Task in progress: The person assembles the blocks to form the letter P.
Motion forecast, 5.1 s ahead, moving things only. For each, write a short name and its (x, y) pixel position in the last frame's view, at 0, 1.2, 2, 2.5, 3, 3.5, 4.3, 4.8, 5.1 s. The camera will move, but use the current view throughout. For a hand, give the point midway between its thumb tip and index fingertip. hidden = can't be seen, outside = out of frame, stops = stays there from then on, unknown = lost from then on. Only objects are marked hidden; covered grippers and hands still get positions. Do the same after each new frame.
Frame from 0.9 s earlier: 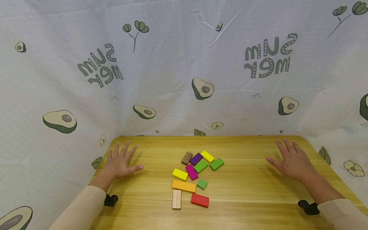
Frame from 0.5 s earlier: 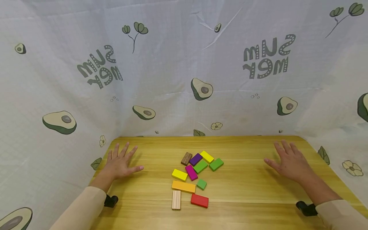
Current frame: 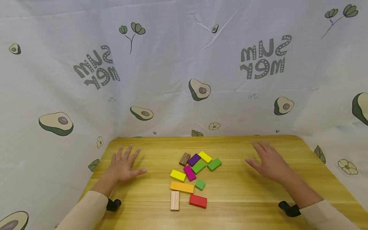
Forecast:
light wooden block: (175, 201) (175, 201) (176, 198) (175, 199) (169, 176) (169, 158) stops
red block: (198, 201) (195, 203) (195, 212) (195, 212) (195, 213) (193, 212) (171, 174) (168, 169) (168, 169)
right hand: (257, 153) (200, 206) (203, 214) (204, 216) (202, 216) (201, 216) (179, 177) (174, 169) (176, 170)

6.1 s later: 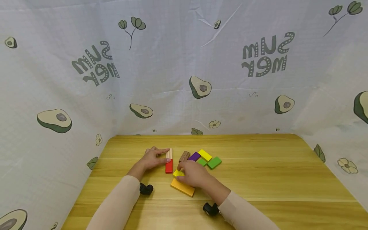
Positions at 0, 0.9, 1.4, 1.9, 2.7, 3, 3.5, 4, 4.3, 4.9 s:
long orange block: (182, 187) (173, 198) (169, 199) (166, 185) (167, 183) (167, 183) (166, 184) (167, 183) stops
right hand: (184, 177) (178, 201) (174, 201) (172, 187) (171, 186) (171, 186) (172, 186) (174, 183) (173, 183) (178, 178)

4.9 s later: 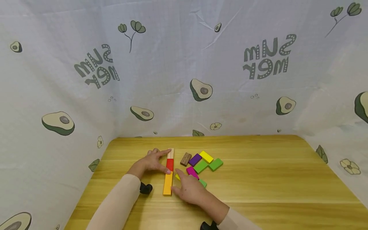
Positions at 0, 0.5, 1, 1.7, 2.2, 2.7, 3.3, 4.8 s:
yellow block: (178, 177) (178, 186) (176, 195) (170, 196) (167, 196) stops
magenta block: (193, 172) (193, 172) (193, 172) (193, 172) (193, 172) (193, 172) (193, 172) (174, 207)
right hand: (179, 181) (185, 190) (181, 198) (177, 199) (175, 200) (174, 201) (174, 200) (180, 213)

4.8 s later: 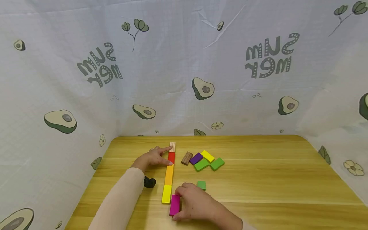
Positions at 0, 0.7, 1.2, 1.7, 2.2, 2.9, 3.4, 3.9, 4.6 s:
magenta block: (175, 205) (165, 215) stops
right hand: (180, 211) (170, 214) (168, 211) (167, 213) (168, 215) (167, 219) (168, 212) (194, 158) (195, 153)

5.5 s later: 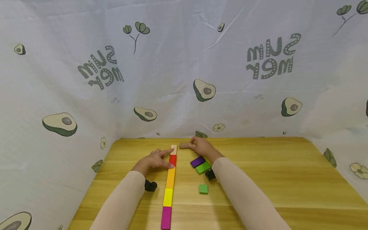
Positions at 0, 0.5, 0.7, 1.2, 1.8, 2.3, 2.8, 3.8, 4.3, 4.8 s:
dark purple block: (198, 162) (198, 162) (198, 162) (198, 156) (196, 143) stops
yellow block: (210, 159) (210, 159) (210, 159) (210, 159) (210, 159) (210, 159) (210, 159) (206, 151) stops
right hand: (196, 146) (193, 143) (194, 144) (207, 155) (207, 142) (205, 143) (205, 143) (213, 150) (211, 148) (211, 147)

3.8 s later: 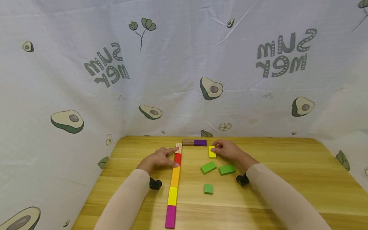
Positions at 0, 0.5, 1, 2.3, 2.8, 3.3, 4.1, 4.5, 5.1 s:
small green square block: (208, 189) (208, 189) (208, 189) (185, 164) stops
green rectangular block: (209, 167) (209, 167) (209, 167) hidden hidden (208, 167) (194, 165) stops
right hand: (219, 150) (217, 147) (217, 147) (193, 169) (191, 167) (213, 169) (204, 168) (203, 168) (208, 166)

